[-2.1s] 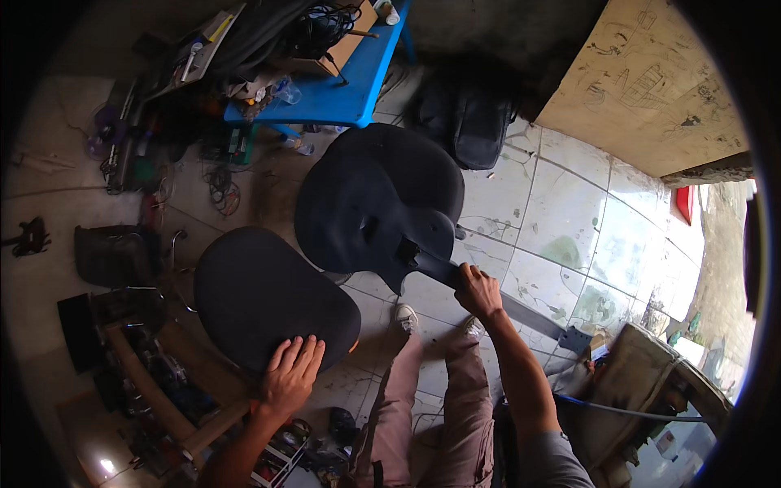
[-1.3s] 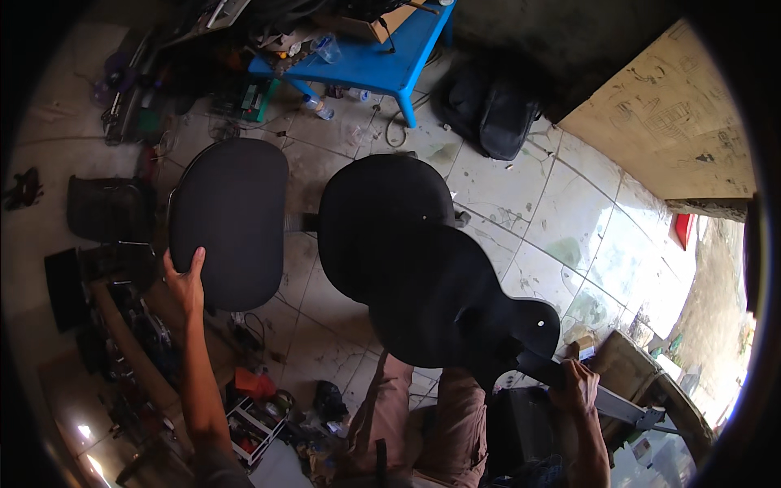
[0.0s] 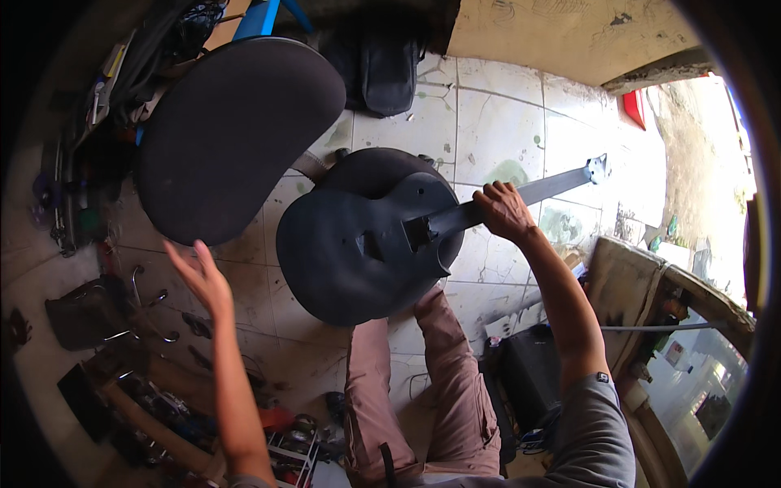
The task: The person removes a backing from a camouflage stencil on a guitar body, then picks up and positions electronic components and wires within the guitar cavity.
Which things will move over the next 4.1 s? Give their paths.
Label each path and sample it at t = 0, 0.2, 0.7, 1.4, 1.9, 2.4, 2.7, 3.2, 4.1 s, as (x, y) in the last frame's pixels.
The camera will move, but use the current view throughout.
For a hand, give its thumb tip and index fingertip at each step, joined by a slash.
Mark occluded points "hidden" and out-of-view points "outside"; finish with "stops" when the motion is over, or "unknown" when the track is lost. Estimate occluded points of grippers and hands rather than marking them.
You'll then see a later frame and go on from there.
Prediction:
short painted masking tape strip: hidden hidden (429, 248) (429, 248) (429, 248) (426, 246) (426, 249) (453, 262) (414, 251)
left hand: (199, 243)/(167, 239) (272, 294)/(251, 282) (312, 262)/(298, 238) (328, 233)/(318, 212) stops
right hand: (484, 209)/(480, 201) (495, 222)/(486, 195) (458, 286)/(458, 279) (424, 221)/(426, 219) (432, 228)/(432, 225) (433, 229)/(433, 227) (436, 232)/(435, 230) (471, 239)/(466, 237) (427, 238)/(421, 232)

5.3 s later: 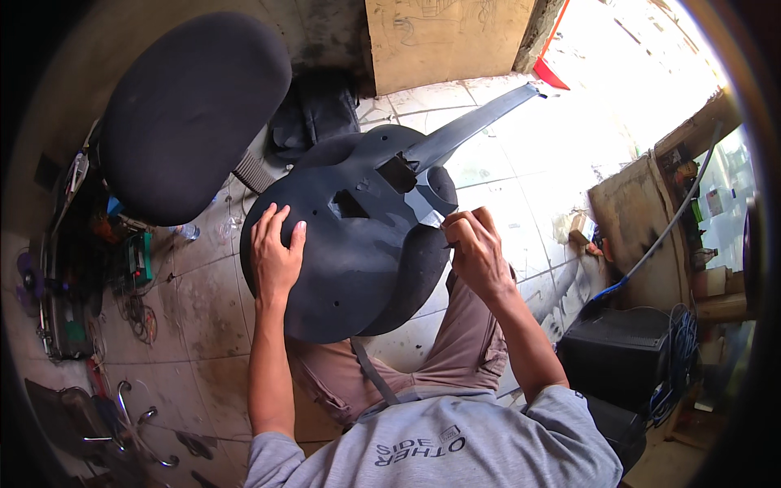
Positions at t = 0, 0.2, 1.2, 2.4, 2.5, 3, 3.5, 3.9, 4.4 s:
short painted masking tape strip: (437, 221) (440, 225) (430, 280) hidden hidden hidden hidden hidden hidden
long painted masking tape strip with white underside: (330, 249) (330, 249) (330, 249) (330, 249) (330, 249) (357, 222) (358, 226) (357, 238) (345, 246)
right hand: (456, 237)/(454, 237) (464, 247)/(460, 246) (410, 275)/(429, 276) (406, 276)/(419, 280) (409, 273)/(423, 278) (407, 266)/(413, 259) stops

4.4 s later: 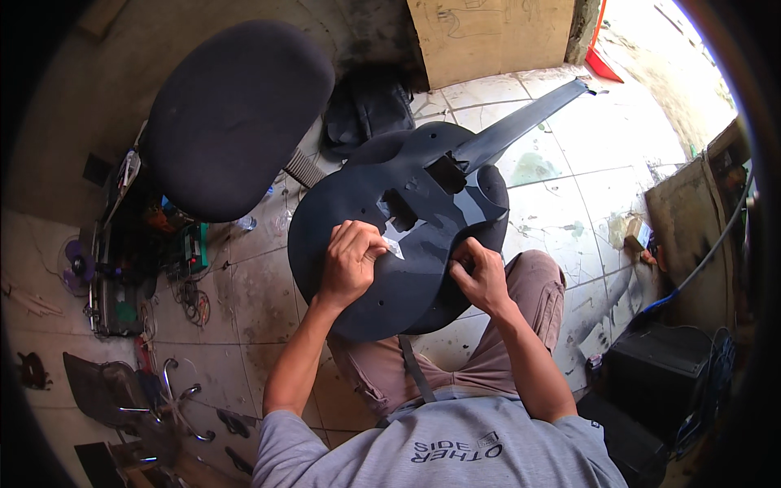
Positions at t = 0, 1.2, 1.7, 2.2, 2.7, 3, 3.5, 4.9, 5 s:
long painted masking tape strip with white underside: (392, 246) (359, 264) (348, 264) (340, 272) (323, 282) (312, 288) (301, 294) (288, 301) (287, 301)
left hand: (383, 242)/(378, 245) (348, 260)/(344, 263) (335, 259)/(333, 263) (323, 268)/(320, 270) (300, 280)/(299, 281) (283, 285)/(282, 286) (268, 292)/(267, 289) (265, 304)/(269, 298) (263, 304)/(268, 298)
right hand: (456, 265)/(460, 258) (458, 264)/(462, 258) (458, 264)/(462, 258) (460, 264)/(465, 259) (461, 263)/(467, 258) (461, 263)/(467, 258) (461, 261)/(468, 258) (469, 260)/(475, 254) (469, 259)/(476, 254)

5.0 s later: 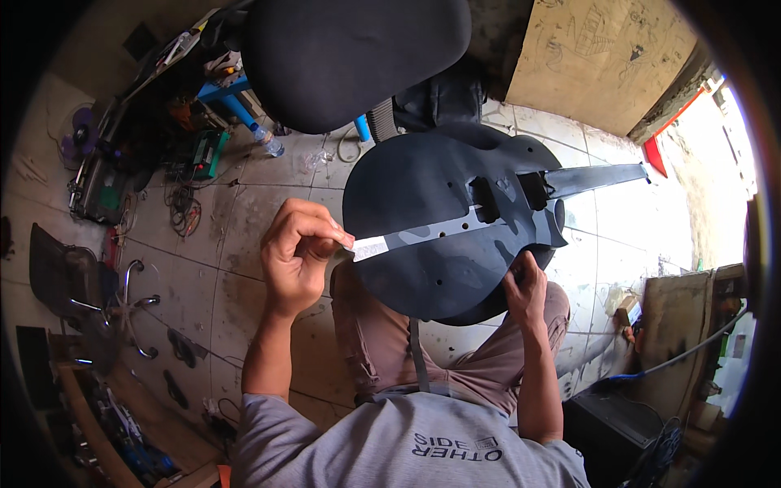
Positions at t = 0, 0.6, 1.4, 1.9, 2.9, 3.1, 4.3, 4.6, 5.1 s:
long painted masking tape strip with white underside: (369, 248) (350, 247) (337, 245) (317, 239) hidden hidden hidden hidden hidden
small painted masking tape scrap: hidden hidden hidden hidden hidden hidden (473, 188) (484, 162) (472, 194)
left hand: (337, 240)/(337, 235) (312, 231)/(308, 229) (297, 222)/(293, 217) (260, 200)/(262, 200) (315, 226)/(317, 236) (332, 215)/(329, 228) (366, 210)/(344, 213) stops
right hand: (508, 271)/(515, 269) (507, 271)/(516, 268) (509, 271)/(517, 268) (508, 271)/(516, 267) (545, 255)/(542, 257) (531, 235)/(533, 237) (476, 202)/(477, 199) (492, 168)/(492, 165) (477, 200)/(479, 191)

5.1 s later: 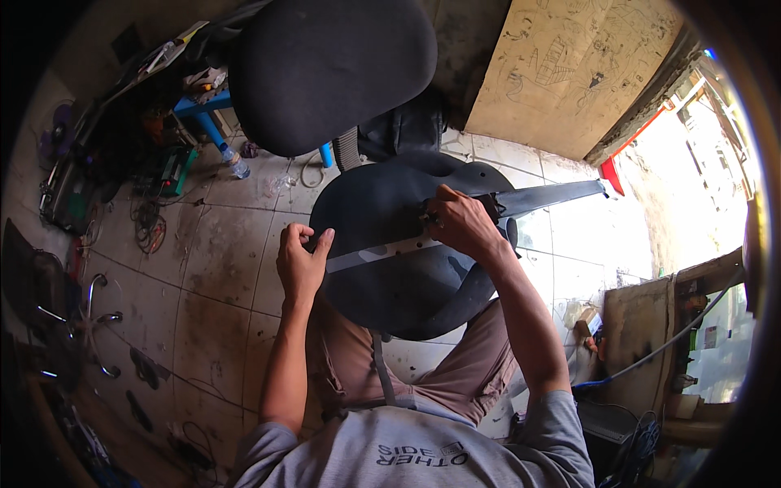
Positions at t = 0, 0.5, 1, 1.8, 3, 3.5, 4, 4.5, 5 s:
small painted masking tape scrap: (428, 216) (425, 207) (493, 217) (456, 310) (443, 305) stops
right hand: (433, 222)/(435, 213) (433, 202)/(435, 199) (498, 221)/(500, 219) (462, 311)/(465, 308) (449, 302)/(453, 302) stops

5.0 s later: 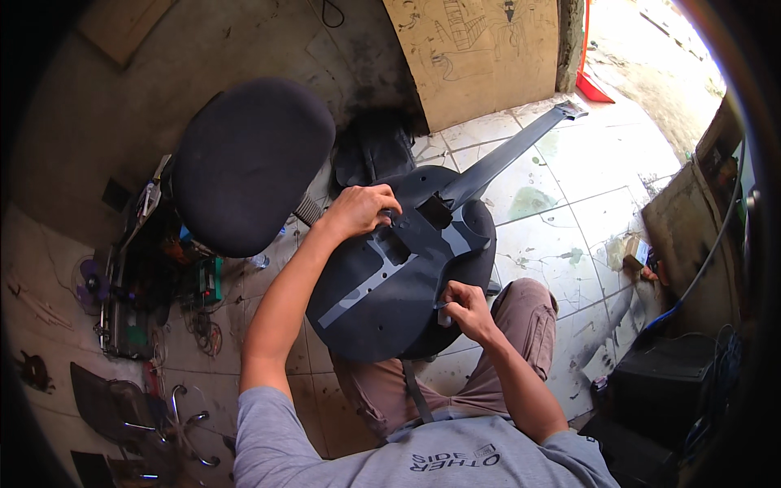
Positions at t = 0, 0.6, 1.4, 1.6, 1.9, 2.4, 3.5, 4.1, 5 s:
small painted masking tape scrap: (444, 314) (443, 314) (443, 312) (444, 312) (445, 312) (443, 312) (476, 304) hidden hidden
narrow painted masking tape strip: (393, 218) (397, 216) (406, 193) (411, 185) (412, 180) (416, 176) (427, 215) (501, 325) (423, 357)
left hand: (388, 221)/(395, 212) (393, 210)/(390, 208) (393, 184)/(391, 183) (396, 174)/(395, 174) (396, 163)/(394, 162) (407, 159)/(422, 131) (406, 199)/(426, 191) (499, 309)/(501, 303) (425, 336)/(428, 342)
right hand: (447, 309)/(455, 305) (446, 307)/(453, 307) (446, 305)/(452, 306) (445, 303)/(452, 305) (445, 302)/(451, 304) (445, 301)/(451, 304) (479, 298)/(483, 299) (500, 328)/(483, 310) (418, 212)/(396, 209)

